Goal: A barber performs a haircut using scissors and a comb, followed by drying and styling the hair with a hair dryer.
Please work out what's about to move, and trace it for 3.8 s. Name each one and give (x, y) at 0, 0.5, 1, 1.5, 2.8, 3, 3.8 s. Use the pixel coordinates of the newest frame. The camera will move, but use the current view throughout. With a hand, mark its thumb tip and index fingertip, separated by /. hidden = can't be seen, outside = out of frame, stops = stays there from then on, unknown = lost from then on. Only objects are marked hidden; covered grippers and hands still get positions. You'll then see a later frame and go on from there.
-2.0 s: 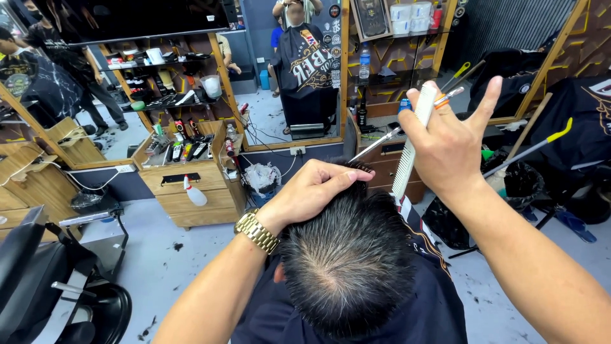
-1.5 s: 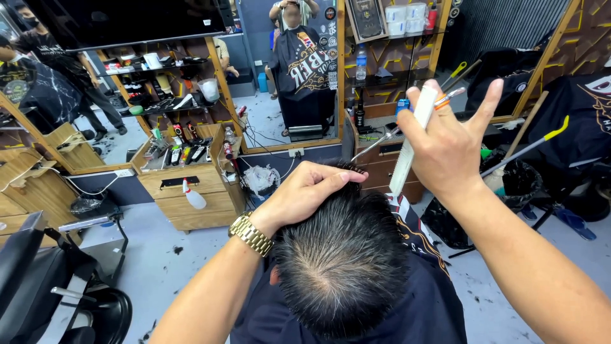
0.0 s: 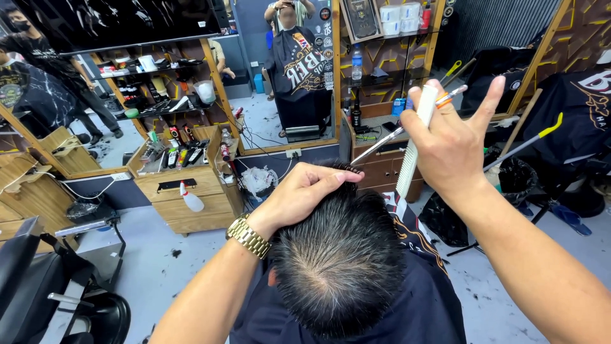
scissors with orange and blue rings: (398, 132) (391, 133) (389, 129) (393, 126) (379, 130) (383, 129) (394, 123)
white comb: (415, 141) (407, 142) (407, 138) (411, 136) (395, 139) (400, 136) (410, 135)
right hand: (410, 104)/(414, 118) (402, 102)/(406, 118) (404, 98)/(405, 116) (408, 98)/(408, 115) (393, 101)/(394, 118) (397, 98)/(399, 118) (408, 96)/(409, 114)

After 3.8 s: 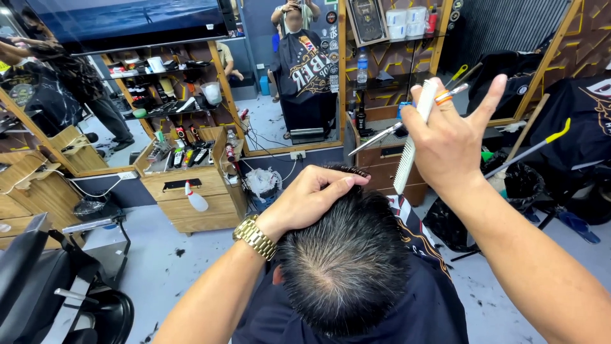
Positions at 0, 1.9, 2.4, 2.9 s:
scissors with orange and blue rings: (397, 126) (439, 160) (452, 250) (470, 270)
white comb: (413, 138) (347, 175) (343, 232) (381, 231)
right hand: (412, 100)/(413, 117) (397, 189)/(382, 174) (398, 247)/(387, 244) (414, 253)/(412, 253)

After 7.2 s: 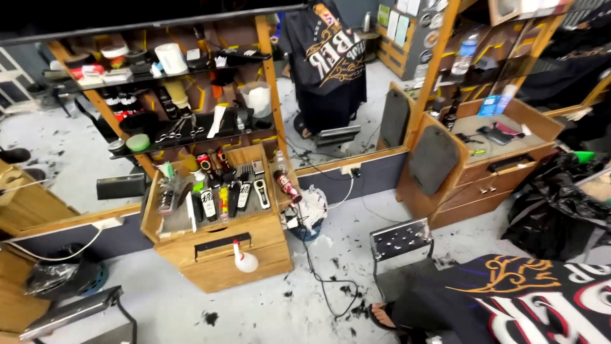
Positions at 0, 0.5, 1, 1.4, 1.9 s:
scissors with orange and blue rings: hidden (288, 266) (254, 207) (257, 200) (254, 189)
white comb: hidden (190, 271) (195, 220) (182, 180) (186, 187)

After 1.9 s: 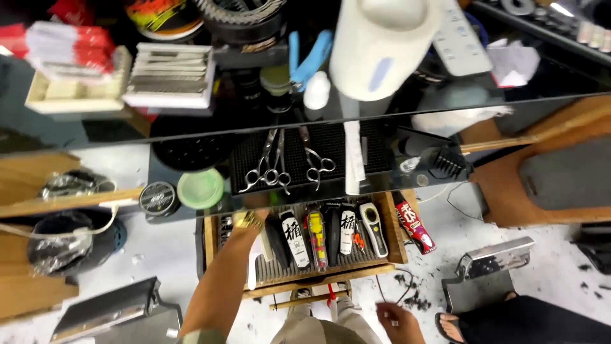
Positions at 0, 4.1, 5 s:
red hair dryer with stickers: (412, 224) outside outside
left hand: (285, 166)/(276, 152) outside outside

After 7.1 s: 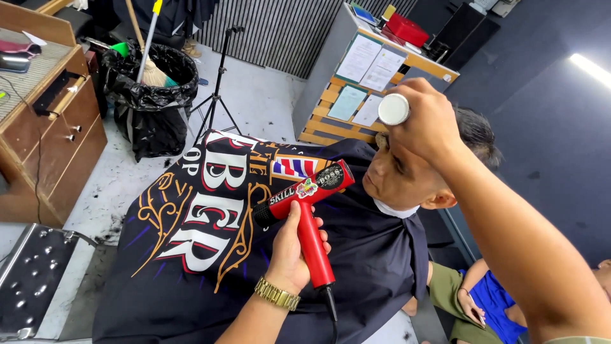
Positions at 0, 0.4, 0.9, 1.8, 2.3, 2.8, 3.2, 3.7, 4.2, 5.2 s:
red hair dryer with stickers: (305, 191) (310, 189) (310, 175) (318, 180) (324, 187) (374, 222) (422, 303) outside outside (549, 260)
white neck brush with yellow bristles: (393, 111) (395, 98) (464, 72) (464, 191) (426, 256) (442, 250) (456, 239) (464, 251) (467, 238) (468, 181)
left hand: (294, 200)/(312, 210) (300, 197)/(318, 208) (301, 180)/(318, 194) (312, 186)/(325, 200) (317, 194)/(332, 208) (372, 238)/(380, 244) (443, 326)/(420, 318) outside outside (554, 260)/(548, 264)
right hand: (380, 122)/(390, 108) (389, 110)/(392, 99) (439, 85)/(447, 62) (438, 216)/(441, 200) (423, 266)/(423, 252) (440, 261)/(441, 245) (455, 264)/(448, 245) (459, 255)/(465, 248) (459, 252)/(466, 241) (465, 187)/(468, 178)

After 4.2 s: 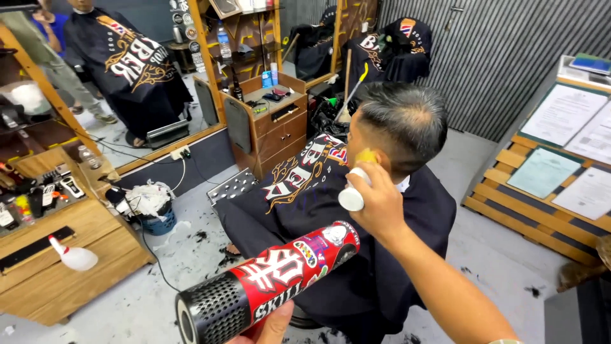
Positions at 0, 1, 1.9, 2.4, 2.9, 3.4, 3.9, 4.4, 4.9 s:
red hair dryer with stickers: (274, 279) (418, 227) (403, 265) (346, 306) (305, 303) (291, 292) (300, 253) (295, 266) (297, 255)
white neck brush with yellow bristles: (357, 183) (455, 176) (444, 255) (435, 265) (411, 236) (376, 192) (371, 162) (332, 214) (350, 150)
barber chair: (339, 258) (339, 258) (350, 259) (360, 253) (364, 248) (370, 240) stops
left hand: (291, 297)/(251, 266) (433, 235)/(392, 213) (414, 285)/(408, 279) (364, 312)/(350, 298) (304, 317)/(295, 303) (310, 305)/(265, 287) (322, 271)/(297, 262) (317, 274)/(271, 265) (327, 269)/(304, 266)
right hand: (348, 194)/(345, 178) (444, 180)/(451, 171) (440, 242)/(440, 235) (428, 255)/(425, 251) unknown

